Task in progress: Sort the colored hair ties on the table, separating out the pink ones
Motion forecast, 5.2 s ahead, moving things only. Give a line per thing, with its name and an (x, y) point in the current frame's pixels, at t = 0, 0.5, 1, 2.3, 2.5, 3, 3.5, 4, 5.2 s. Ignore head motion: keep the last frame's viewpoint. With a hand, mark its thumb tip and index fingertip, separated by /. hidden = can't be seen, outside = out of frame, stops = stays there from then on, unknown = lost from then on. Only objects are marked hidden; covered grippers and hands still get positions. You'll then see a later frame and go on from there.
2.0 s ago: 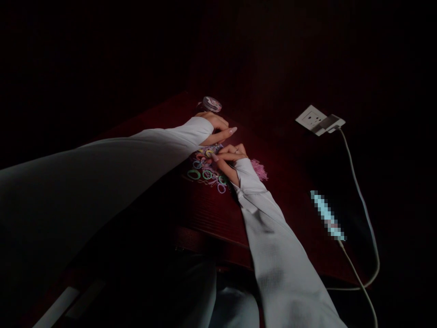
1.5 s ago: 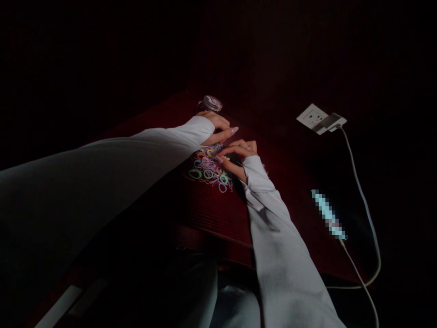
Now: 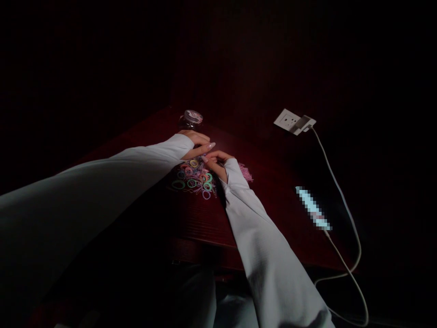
small pink hair tie: (205, 159) (208, 154) (212, 150) (211, 150) (211, 151) (210, 151) (211, 147) (245, 154) (256, 157)
left hand: (214, 145)/(199, 156) (216, 151)/(203, 160) (218, 146)/(201, 159) (219, 142)/(201, 158) (218, 145)/(203, 158) (215, 144)/(199, 158) (210, 135)/(198, 151) (215, 149)/(202, 159) (210, 152)/(203, 154)
right hand: (195, 154)/(203, 161) (197, 156)/(207, 161) (212, 147)/(208, 153) (209, 147)/(207, 160) (209, 148)/(209, 160) (209, 148)/(209, 162) (214, 147)/(212, 162) (250, 153)/(245, 156) (253, 154)/(245, 161)

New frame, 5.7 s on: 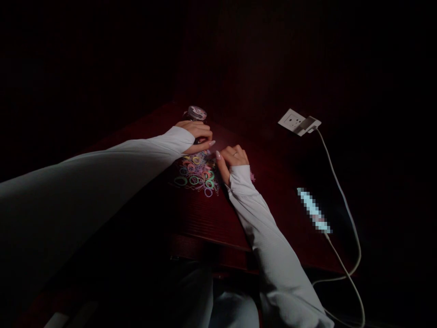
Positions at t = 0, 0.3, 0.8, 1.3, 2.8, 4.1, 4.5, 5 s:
left hand: (212, 142)/(205, 146) (213, 138)/(205, 143) (214, 141)/(206, 146) (214, 142)/(205, 148) (216, 142)/(209, 150) (220, 155)/(203, 159) (219, 148)/(207, 157) (223, 150)/(210, 159)
right hand: (210, 154)/(211, 162) (197, 172)/(197, 164) (200, 172)/(197, 165) (201, 162)/(203, 162) (210, 160)/(205, 157) (209, 158)/(212, 159) stops

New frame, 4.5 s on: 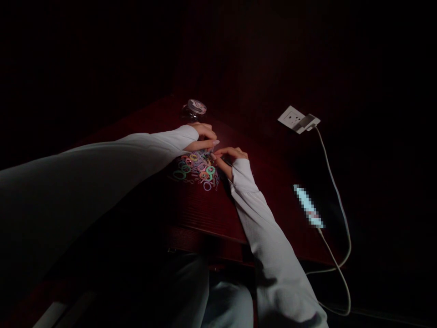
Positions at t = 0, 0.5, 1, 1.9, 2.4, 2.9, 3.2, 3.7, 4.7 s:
small pink hair tie: (214, 152) (213, 151) (234, 155) hidden hidden hidden hidden hidden hidden
left hand: (219, 143)/(206, 152) (222, 145)/(209, 154) (218, 148)/(210, 153) (216, 150)/(206, 152) (215, 148)/(206, 154) (210, 140)/(201, 148) stops
right hand: (208, 154)/(211, 156) (207, 152)/(208, 156) (235, 154)/(234, 158) (251, 164)/(254, 154) (229, 161)/(232, 158) (273, 149)/(266, 169) (256, 154)/(251, 178) (273, 144)/(262, 168) (264, 147)/(254, 170)

